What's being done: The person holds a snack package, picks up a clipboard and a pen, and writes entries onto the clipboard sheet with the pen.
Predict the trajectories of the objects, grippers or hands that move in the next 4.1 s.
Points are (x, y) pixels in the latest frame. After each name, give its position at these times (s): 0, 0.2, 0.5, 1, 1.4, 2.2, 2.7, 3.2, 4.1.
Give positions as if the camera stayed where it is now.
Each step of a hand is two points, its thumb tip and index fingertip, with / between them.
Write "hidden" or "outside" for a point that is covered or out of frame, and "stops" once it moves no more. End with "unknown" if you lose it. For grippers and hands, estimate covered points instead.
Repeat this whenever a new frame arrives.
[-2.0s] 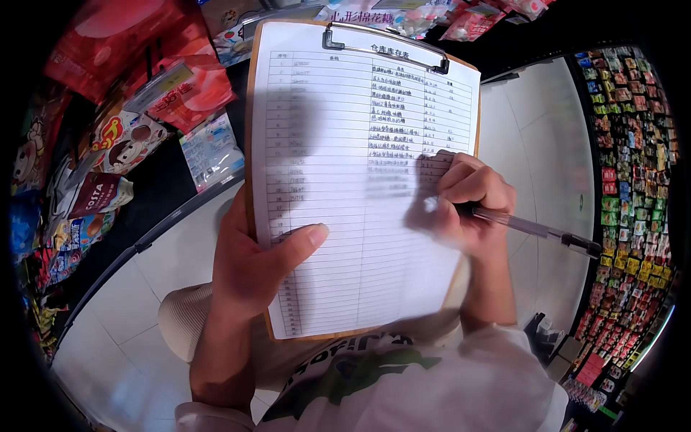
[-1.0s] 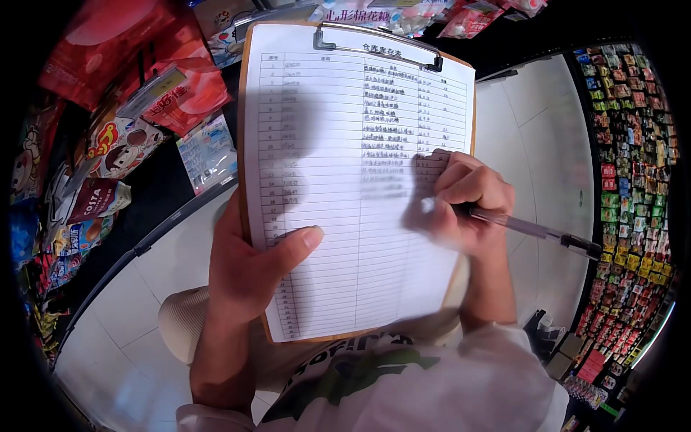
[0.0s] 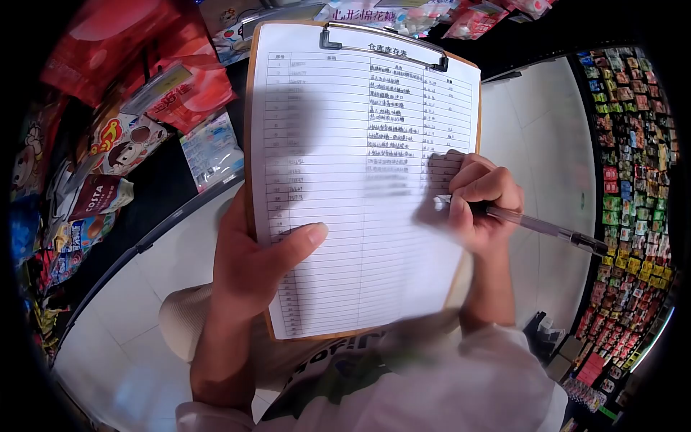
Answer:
clipboard with inventory sheet: (362, 178) (361, 178) (361, 178) (354, 172) (327, 176) (321, 175) (318, 175) (325, 172) (324, 174)
black pen: (531, 224) (530, 222) (529, 220) (522, 213) (520, 209) (520, 204) (517, 205) (517, 208) hidden
right hand: (448, 192)/(467, 198) (445, 191)/(464, 197) (442, 190)/(463, 195) (449, 190)/(468, 190) (458, 191)/(478, 190) (459, 181)/(478, 187) (457, 186)/(477, 185) (463, 181)/(477, 190) unknown

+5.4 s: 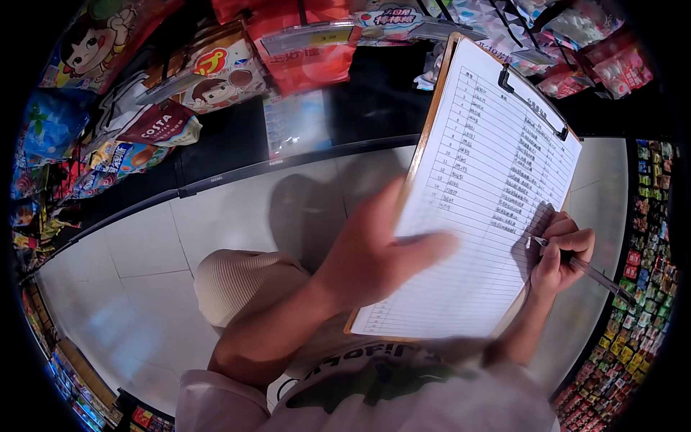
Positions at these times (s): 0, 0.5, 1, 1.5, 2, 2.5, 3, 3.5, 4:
clipboard with inventory sheet: (477, 192) (479, 194) (487, 203) (489, 206) (491, 203) (493, 201) (492, 209) (477, 228) (485, 201)
black pen: (586, 269) (588, 270) (594, 275) (601, 277) (600, 271) (610, 265) (614, 238) (598, 211) (575, 188)
right hand: (551, 239)/(560, 244) (552, 241)/(561, 245) (545, 241)/(557, 248) (539, 238)/(551, 247) (536, 233)/(548, 243) (581, 246)/(585, 245) (600, 205)/(590, 199) (557, 185)/(558, 185) (531, 171)/(537, 174)

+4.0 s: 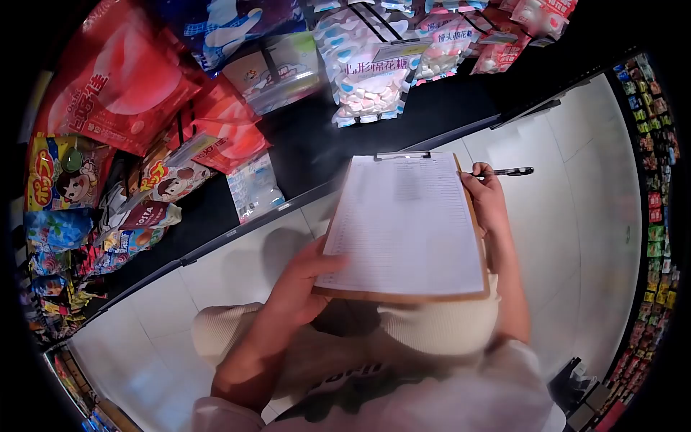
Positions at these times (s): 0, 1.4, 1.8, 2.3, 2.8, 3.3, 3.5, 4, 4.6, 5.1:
clipboard with inventory sheet: (404, 221) (381, 148) (381, 149) (377, 145) stops
black pen: (502, 173) (439, 117) stops
white pastel snack package: (255, 187) (255, 187) (255, 187) (255, 187) (254, 190) (283, 225) (287, 224) (270, 248) (259, 258) (266, 265)
left hand: (343, 253)/(356, 230) (364, 178)/(363, 179) (355, 198)/(348, 200) (256, 189)/(227, 198) (241, 185)/(241, 182) (257, 232)/(259, 216) (257, 236)/(262, 218) (248, 233)/(285, 225) (234, 229)/(280, 219) (247, 231)/(295, 230)
right hand: (465, 169)/(475, 169) (452, 106)/(452, 100) (446, 106)/(442, 97) (444, 118)/(442, 109) (443, 149)/(443, 144) (322, 195)/(321, 206) (304, 200)/(304, 209) (273, 235)/(279, 242) (278, 161)/(294, 159) (289, 135)/(304, 107)

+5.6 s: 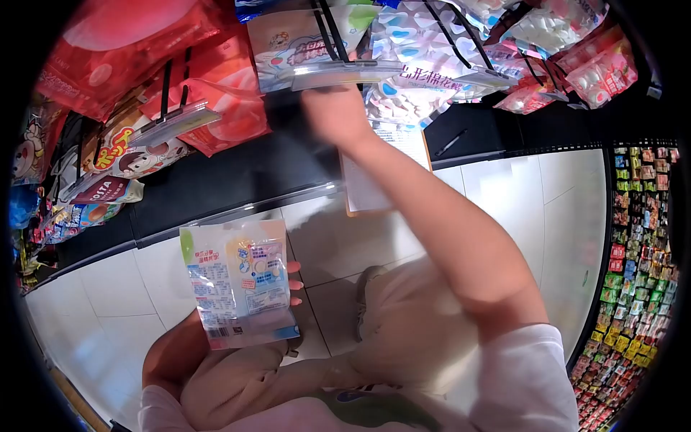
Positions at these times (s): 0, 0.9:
right hand: (308, 100)/(313, 65) (314, 138)/(321, 132)

